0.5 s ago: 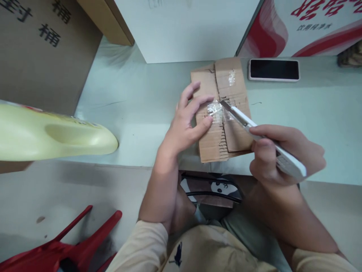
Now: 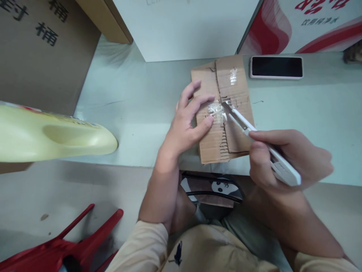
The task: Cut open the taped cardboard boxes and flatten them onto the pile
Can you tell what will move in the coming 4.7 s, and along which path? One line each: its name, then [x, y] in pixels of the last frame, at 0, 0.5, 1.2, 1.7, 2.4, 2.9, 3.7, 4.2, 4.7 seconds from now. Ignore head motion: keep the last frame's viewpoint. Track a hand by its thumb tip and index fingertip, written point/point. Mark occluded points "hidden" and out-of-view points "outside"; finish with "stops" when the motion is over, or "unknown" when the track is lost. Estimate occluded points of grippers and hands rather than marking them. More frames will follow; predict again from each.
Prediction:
white utility knife: [261, 144] [265, 140] [267, 142] [267, 145] [280, 155] [292, 166] [284, 155] stops
right hand: [253, 141]/[242, 141] [256, 138]/[252, 137] [256, 141]/[252, 141] [258, 142]/[254, 142] unknown

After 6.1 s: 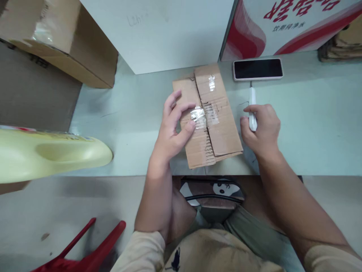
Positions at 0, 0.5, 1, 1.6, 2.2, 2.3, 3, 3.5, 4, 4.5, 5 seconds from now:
small taped cardboard box: [206, 116] [200, 117] [203, 116] [203, 116] [203, 116] [203, 116] [207, 114] [213, 103] [207, 87] [199, 86] [191, 81]
white utility knife: [252, 108] [241, 109] [243, 110] [243, 111] [245, 110] [245, 110] [246, 108] stops
left hand: [196, 128]/[194, 107] [188, 124]/[197, 110] [191, 125]/[201, 125] [191, 125]/[202, 110] [189, 125]/[199, 128] [189, 126]/[199, 130] [215, 162]/[203, 109] [216, 154]/[207, 101] [195, 121]/[180, 95] [173, 104]/[172, 102] [160, 104]/[157, 104]
right hand: [241, 119]/[240, 112] [231, 123]/[231, 118] [230, 123]/[229, 119] [229, 124]/[227, 121] [229, 125]/[227, 123] [229, 125]/[227, 123] [226, 127]/[225, 127] [227, 127]/[228, 129] [226, 126]/[223, 125] [225, 126]/[223, 125] [228, 123]/[226, 121]

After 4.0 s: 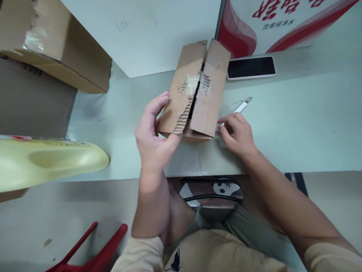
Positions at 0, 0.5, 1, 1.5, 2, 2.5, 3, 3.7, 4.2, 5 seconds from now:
small taped cardboard box: [196, 91] [188, 89] [182, 84] [194, 75] [211, 89] [213, 102] [211, 110] [212, 109] [217, 104] [228, 93]
left hand: [184, 125]/[170, 99] [162, 108]/[163, 105] [151, 108]/[149, 108] [150, 107]/[143, 98] [182, 118]/[177, 114] [163, 113]/[150, 104] [161, 112]/[159, 116] [169, 113]/[167, 118] [167, 116]/[172, 114] [185, 120]/[184, 127]
right hand: [221, 127]/[218, 126] [220, 126]/[218, 126] [222, 124]/[221, 122] [226, 132]/[217, 115] [238, 126]/[230, 110] [243, 121]/[235, 112] [246, 125]/[232, 116] [248, 123]/[237, 108] unknown

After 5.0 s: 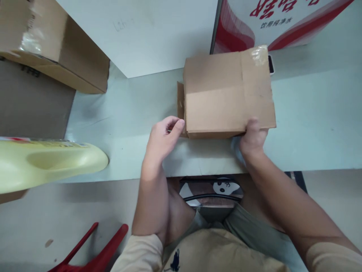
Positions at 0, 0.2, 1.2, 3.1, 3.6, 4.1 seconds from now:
small taped cardboard box: [226, 93] [227, 92] [216, 92] [204, 129] [210, 149] [176, 95]
left hand: [183, 120]/[183, 127] [185, 118]/[180, 106] [185, 129]/[173, 101] unknown
right hand: [248, 121]/[246, 109] [233, 133]/[237, 112] [232, 128]/[232, 111] [240, 120]/[239, 115] [238, 118]/[249, 124] [253, 111]/[238, 113]

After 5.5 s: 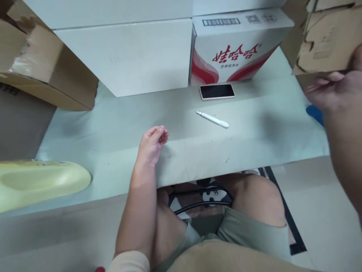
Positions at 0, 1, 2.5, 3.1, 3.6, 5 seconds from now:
small taped cardboard box: [329, 42] [276, 60] stops
small cardboard box with torn seam: [51, 68] [51, 68] [33, 90] [154, 143] [170, 136] [167, 147]
left hand: [166, 125]/[162, 132] [168, 120]/[173, 128] [52, 151]/[67, 176] [86, 129]/[110, 116] [134, 125]/[122, 118] [144, 132]/[145, 130]
right hand: outside/[316, 53] [285, 68]/[283, 68] [70, 104]/[75, 106] [224, 171]/[207, 165] [211, 168]/[201, 151] unknown

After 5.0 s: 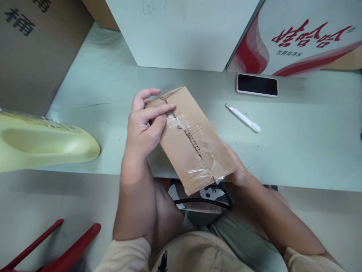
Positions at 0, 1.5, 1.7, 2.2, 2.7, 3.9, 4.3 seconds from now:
white utility knife: [244, 119] [244, 119] [244, 119] [244, 119] [241, 121] [255, 202] [247, 194]
small cardboard box with torn seam: [192, 140] [228, 105] [225, 121] stops
left hand: [168, 114]/[170, 112] [190, 114]/[193, 138] [200, 135]/[189, 152] [203, 130]/[206, 113] [202, 128]/[203, 110] [208, 124]/[206, 109] [206, 124]/[206, 108]

